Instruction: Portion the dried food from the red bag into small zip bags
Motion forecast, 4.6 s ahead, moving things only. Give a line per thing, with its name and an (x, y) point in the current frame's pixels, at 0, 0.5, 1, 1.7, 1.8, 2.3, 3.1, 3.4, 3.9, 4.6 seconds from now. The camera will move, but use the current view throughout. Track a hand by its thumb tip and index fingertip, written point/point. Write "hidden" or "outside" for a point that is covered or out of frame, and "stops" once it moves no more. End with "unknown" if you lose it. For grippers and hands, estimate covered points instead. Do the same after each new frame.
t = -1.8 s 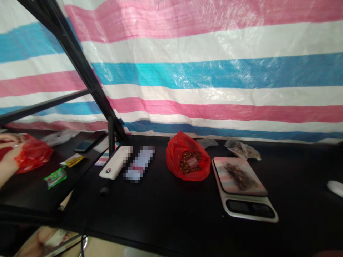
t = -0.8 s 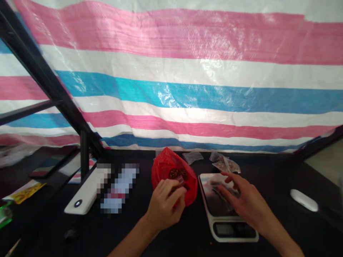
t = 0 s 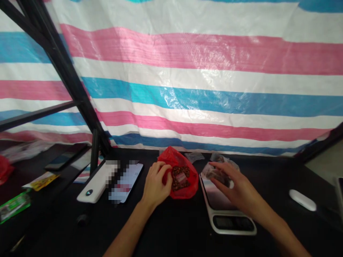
small clear scoop cup: (181, 178) (181, 178) (181, 178) (181, 178) (181, 178) (181, 178) (177, 176) (174, 181) (174, 170) hidden
clear zip bag of dried food: (217, 175) (179, 174) (218, 179) (222, 184) (221, 183) (218, 175) (162, 169) (158, 171) (169, 177) (171, 175)
left hand: (168, 173)/(172, 170) (165, 178)/(170, 169) (165, 173)/(169, 170) (162, 170)/(166, 166) (161, 169)/(164, 166) (165, 174)/(169, 168) (167, 165)/(166, 164) (159, 164)/(161, 163) (175, 173)/(173, 164) (160, 165)/(167, 156)
right hand: (211, 178)/(207, 165) (182, 170)/(173, 163) (215, 179)/(210, 175) (224, 176)/(218, 171) (220, 181)/(215, 173) (215, 177)/(214, 167) (183, 179)/(175, 176) (178, 183)/(170, 181) (182, 168)/(171, 166) (168, 183)/(165, 171)

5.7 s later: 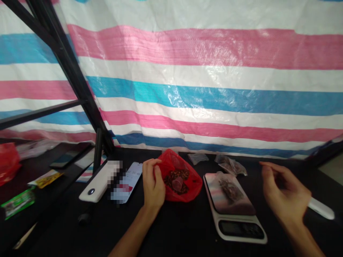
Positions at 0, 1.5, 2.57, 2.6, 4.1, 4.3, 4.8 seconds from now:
small clear scoop cup: (177, 183) (177, 183) (177, 183) (177, 183) (174, 168) (180, 161) (179, 171)
clear zip bag of dried food: (229, 188) (229, 188) (211, 180) (203, 181) (168, 178) (165, 174) (173, 179)
sealed zip bag of dried food: (236, 168) (243, 163) (255, 171) stops
left hand: (156, 165)/(162, 163) (155, 163)/(160, 162) (182, 179)/(181, 169) (185, 185)/(183, 168) (177, 173)/(174, 176) (174, 167)/(170, 175) (163, 161)/(176, 159)
right hand: (264, 166)/(259, 162) (242, 154)/(234, 156) (216, 166)/(217, 174) (209, 166)/(211, 174) (180, 172)/(167, 170) (181, 167)/(173, 160) (178, 190)/(170, 174)

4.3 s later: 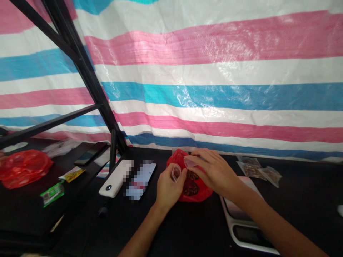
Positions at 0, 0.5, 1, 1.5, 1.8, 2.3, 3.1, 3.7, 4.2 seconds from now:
small clear scoop cup: (190, 162) (190, 171) (190, 181) stops
clear zip bag of dried food: (176, 174) (184, 180) (245, 195) (246, 196) (246, 196) (245, 196) (210, 184) (201, 191) (202, 193)
left hand: (184, 168)/(181, 175) (174, 162)/(186, 160) (172, 162)/(181, 162) (172, 165)/(178, 165) (171, 164)/(176, 166) (170, 165)/(176, 166) (201, 188)/(203, 178) (197, 180)/(206, 185) (200, 187)/(203, 192)
right hand: (191, 168)/(184, 160) (189, 191)/(180, 175) (252, 196)/(241, 173) (260, 167)/(254, 166) (258, 169)/(252, 168) (243, 185)/(237, 171) (215, 181)/(215, 164) (210, 181)/(207, 185) (206, 188)/(206, 191)

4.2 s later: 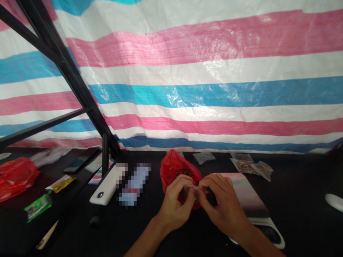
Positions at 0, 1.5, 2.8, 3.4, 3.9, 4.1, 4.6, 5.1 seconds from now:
red plastic bag of dried food: (180, 174) (180, 174) (180, 174) (183, 177) (189, 176) (189, 172) (188, 176) (189, 182)
small clear scoop cup: (184, 182) (184, 182) (184, 184) (191, 178) (200, 169) (199, 163) (198, 170) (190, 182)
clear zip bag of dried food: (196, 194) hidden (250, 164) stops
small clear zip bag: (204, 156) (204, 156) (160, 167) (168, 174) (170, 175) (160, 170) (161, 170) (169, 176)
left hand: (193, 188)/(196, 193) (173, 173)/(179, 172) (159, 164)/(161, 160) (170, 176)/(168, 169) (172, 176)/(173, 174) (165, 167)/(164, 166) (165, 170)/(164, 164) (175, 178)/(175, 169)
right hand: (200, 188)/(199, 192) (228, 156)/(225, 154) (187, 182)/(181, 181) (198, 181)/(189, 180) (206, 172)/(198, 172) (203, 165)/(194, 165) (203, 170)/(196, 174) (190, 181)/(188, 180)

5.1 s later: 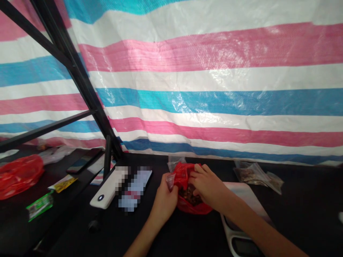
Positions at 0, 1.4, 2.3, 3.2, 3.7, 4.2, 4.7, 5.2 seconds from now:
small clear scoop cup: (191, 188) (179, 185) (192, 174) hidden hidden (185, 186) (180, 183) (181, 178)
small clear zip bag: (170, 181) hidden (173, 185) (171, 196) (168, 189) (164, 185) (175, 190) (174, 187)
right hand: (192, 187)/(189, 186) (190, 191)/(171, 182) (199, 179)/(189, 180) (213, 200)/(201, 198) (195, 195)/(186, 185) (191, 191)/(187, 184) (186, 187)/(176, 179) (186, 181)/(177, 174)

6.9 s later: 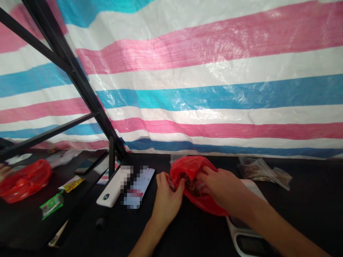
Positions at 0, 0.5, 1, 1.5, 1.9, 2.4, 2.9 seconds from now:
small clear scoop cup: (200, 185) (199, 183) (197, 183) (195, 183) (185, 186) (186, 181) (197, 176)
small clear zip bag: (171, 184) (177, 193) (176, 191) (174, 186) (180, 190) (182, 188) (175, 184)
left hand: (178, 179)/(174, 180) (182, 188)/(178, 185) (182, 187)/(178, 184) (180, 182)/(173, 172) (188, 187)/(183, 172) (188, 186)/(188, 181) (180, 186)/(177, 181)

